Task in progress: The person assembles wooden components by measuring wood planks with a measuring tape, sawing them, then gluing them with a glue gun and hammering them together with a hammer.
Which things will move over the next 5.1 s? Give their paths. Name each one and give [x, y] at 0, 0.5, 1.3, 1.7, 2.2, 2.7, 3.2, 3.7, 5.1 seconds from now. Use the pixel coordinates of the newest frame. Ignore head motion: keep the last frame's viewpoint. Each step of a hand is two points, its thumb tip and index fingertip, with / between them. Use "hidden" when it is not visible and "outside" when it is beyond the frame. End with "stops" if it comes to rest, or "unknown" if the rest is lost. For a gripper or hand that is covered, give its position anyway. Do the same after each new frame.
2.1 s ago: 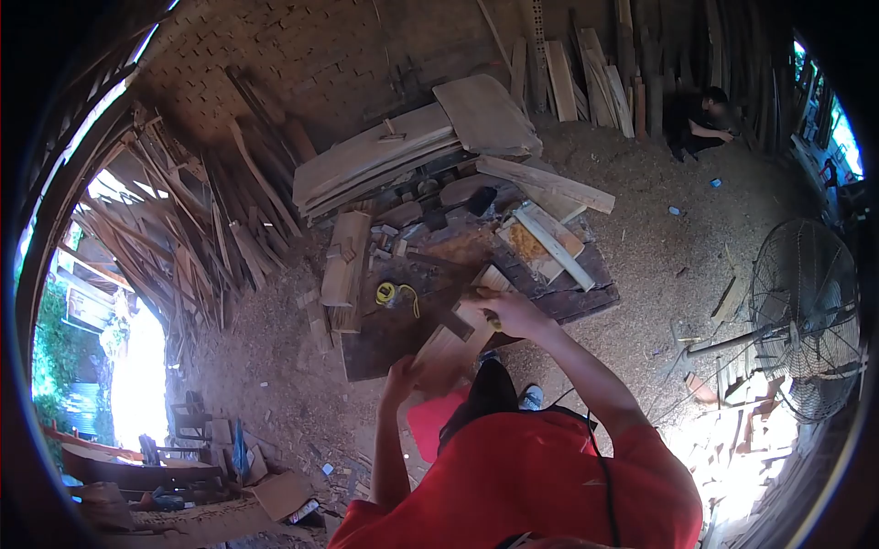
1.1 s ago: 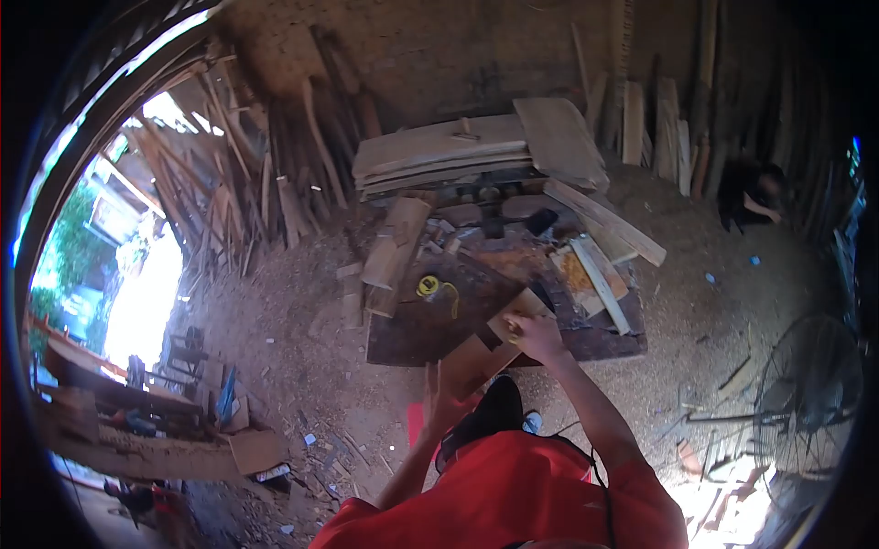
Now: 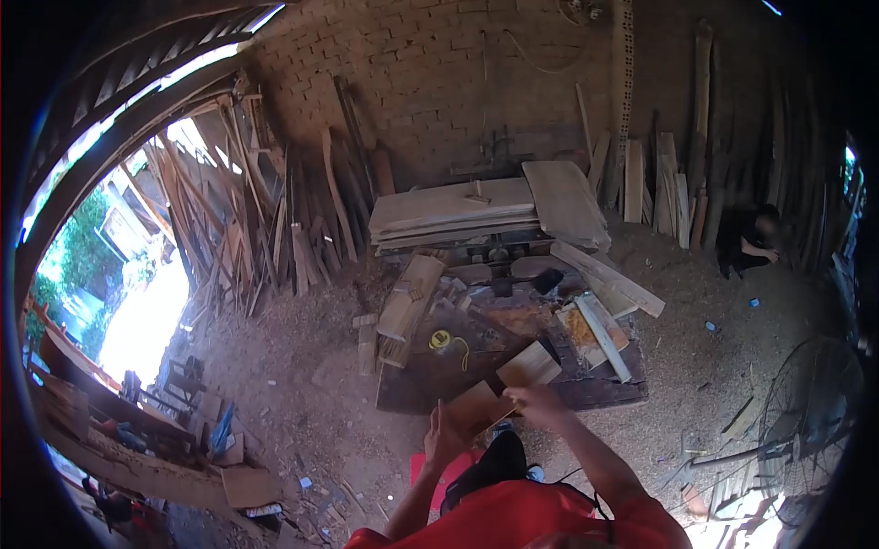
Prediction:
brush with yellow-tipped handle: [511, 405] hidden hidden hidden hidden hidden [532, 348] [503, 382] hidden
right hand: [520, 400]/[509, 391] [458, 437]/[450, 430] [468, 401]/[455, 394] [454, 403]/[445, 401] [454, 400]/[448, 395] [460, 422]/[451, 415] [534, 349]/[528, 344] [514, 376]/[505, 369] [455, 413]/[450, 409]

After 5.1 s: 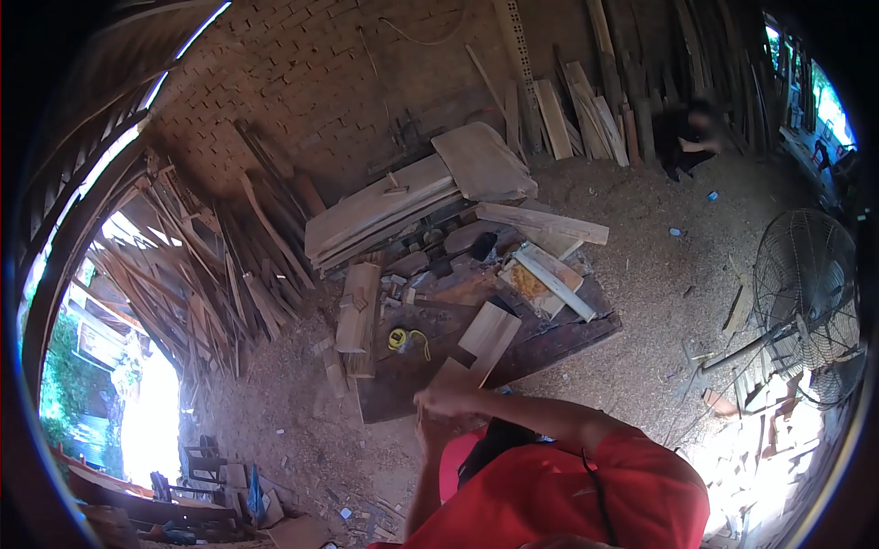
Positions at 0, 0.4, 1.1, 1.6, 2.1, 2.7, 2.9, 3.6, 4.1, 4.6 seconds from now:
notched wooden board: [468, 361] [470, 358] [465, 361] [465, 359] [462, 353] [448, 347] [446, 349] [447, 352] [445, 351] [445, 344]
brush with yellow-tipped handle: hidden [432, 374] [506, 320] [510, 315] [479, 320] [449, 365] [449, 334] [452, 317] [447, 329] [441, 355]
left hand: [458, 417]/[421, 394] [465, 414]/[418, 390] [469, 418]/[424, 396] [460, 417]/[446, 391] [450, 403]/[437, 385] [435, 394]/[427, 387] [435, 396]/[426, 385] [435, 395]/[423, 383] stops
right hand: [427, 406]/[422, 403] [428, 389]/[423, 389] [491, 323]/[491, 320] [495, 321]/[491, 317] [473, 325]/[468, 317] [449, 371]/[439, 366] [455, 333]/[434, 321] [450, 319]/[439, 314] [450, 335]/[435, 330] [444, 359]/[429, 352]

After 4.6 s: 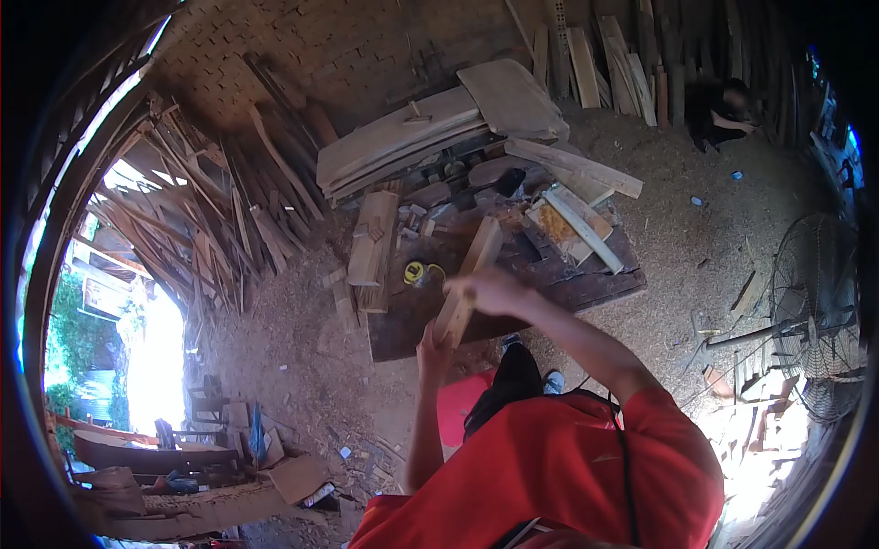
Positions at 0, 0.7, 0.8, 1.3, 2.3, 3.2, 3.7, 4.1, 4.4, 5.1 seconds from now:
notched wooden board: [467, 281] [474, 304] [474, 305] [473, 300] [471, 301] [473, 293] [472, 289] [470, 288] [469, 292] hidden
brush with yellow-tipped handle: [464, 292] [481, 282] [475, 308] [459, 314] [466, 280] [490, 263] [470, 240] [477, 227] [480, 234] [490, 232]
left hand: [449, 333]/[437, 318] [447, 345]/[442, 335] [448, 347]/[429, 335] [493, 360]/[436, 337] [467, 357]/[421, 325] [470, 350]/[421, 315] [466, 341]/[419, 305] stops
right hand: [467, 297]/[451, 288] [474, 297]/[464, 289] [470, 309]/[460, 302] [458, 332]/[446, 331] [478, 273]/[463, 268] [488, 267]/[483, 264] [471, 243]/[464, 237] [470, 232]/[465, 226] [474, 243]/[467, 239] [483, 239]/[477, 235]

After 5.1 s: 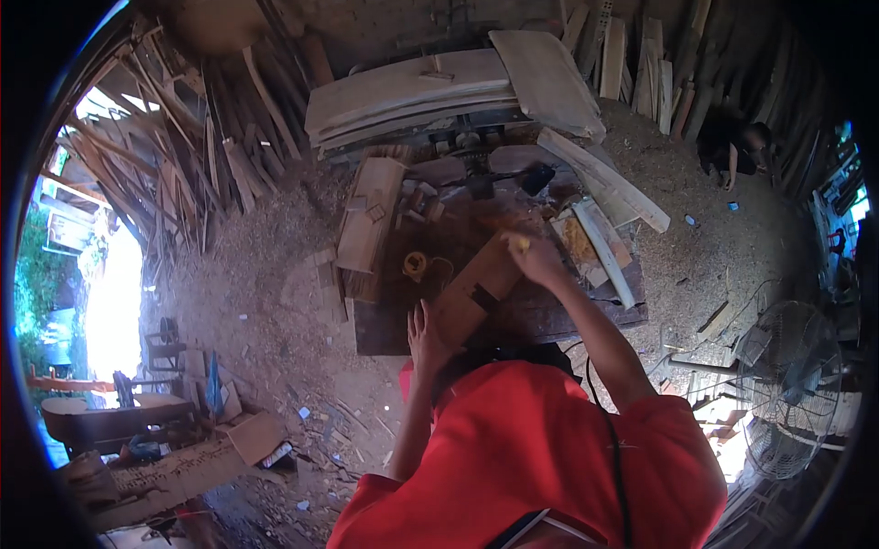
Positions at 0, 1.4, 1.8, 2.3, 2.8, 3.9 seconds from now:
brush with yellow-tipped handle: [516, 243] [451, 338] [479, 287] [472, 279] [428, 250] [420, 236]
long pale stick-handled tool: [604, 254] [604, 254] [604, 254] [604, 254] [600, 240] [670, 256]
right hand: [508, 251]/[500, 243] [453, 334]/[437, 328] [467, 306]/[456, 291] [554, 254]/[563, 235] [606, 272]/[619, 250] [649, 249]/[654, 227]

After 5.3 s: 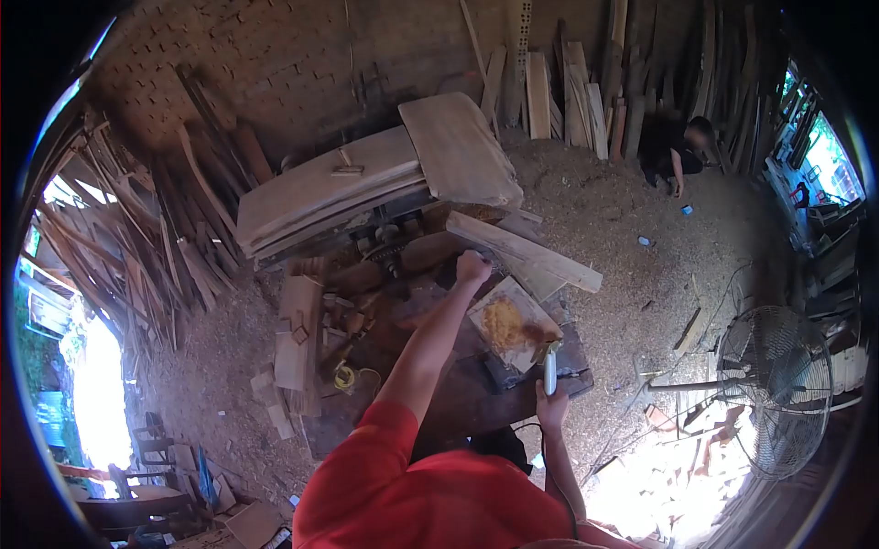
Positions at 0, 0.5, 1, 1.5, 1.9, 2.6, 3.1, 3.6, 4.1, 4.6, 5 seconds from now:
left hand: [492, 261]/[484, 265] [503, 269]/[488, 267] [463, 298]/[459, 293] [372, 412]/[369, 405] [375, 426]/[370, 419] [385, 426]/[378, 422] stops

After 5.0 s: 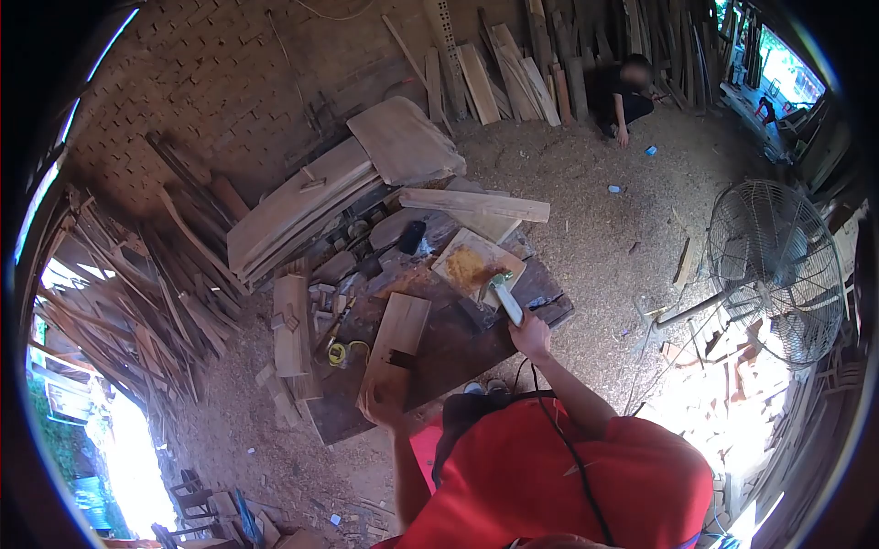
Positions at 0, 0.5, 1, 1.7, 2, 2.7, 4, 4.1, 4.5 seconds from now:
long pale stick-handled tool: [510, 303] [510, 303] [511, 302] [511, 304] [510, 303] [509, 304] [442, 330] [433, 333] [425, 334]
left hand: [378, 386]/[373, 381] [378, 384]/[374, 380] [403, 339]/[401, 335] [402, 337]/[401, 332] [402, 336]/[400, 330] [403, 339]/[395, 328] [403, 338]/[367, 324] stops
right hand: [512, 323]/[521, 315] [513, 322]/[521, 315] [510, 321]/[520, 315] [513, 320]/[523, 314] [513, 321]/[522, 314] [513, 322]/[521, 314] [451, 343]/[462, 334] [442, 346]/[453, 335] [433, 347]/[444, 337]

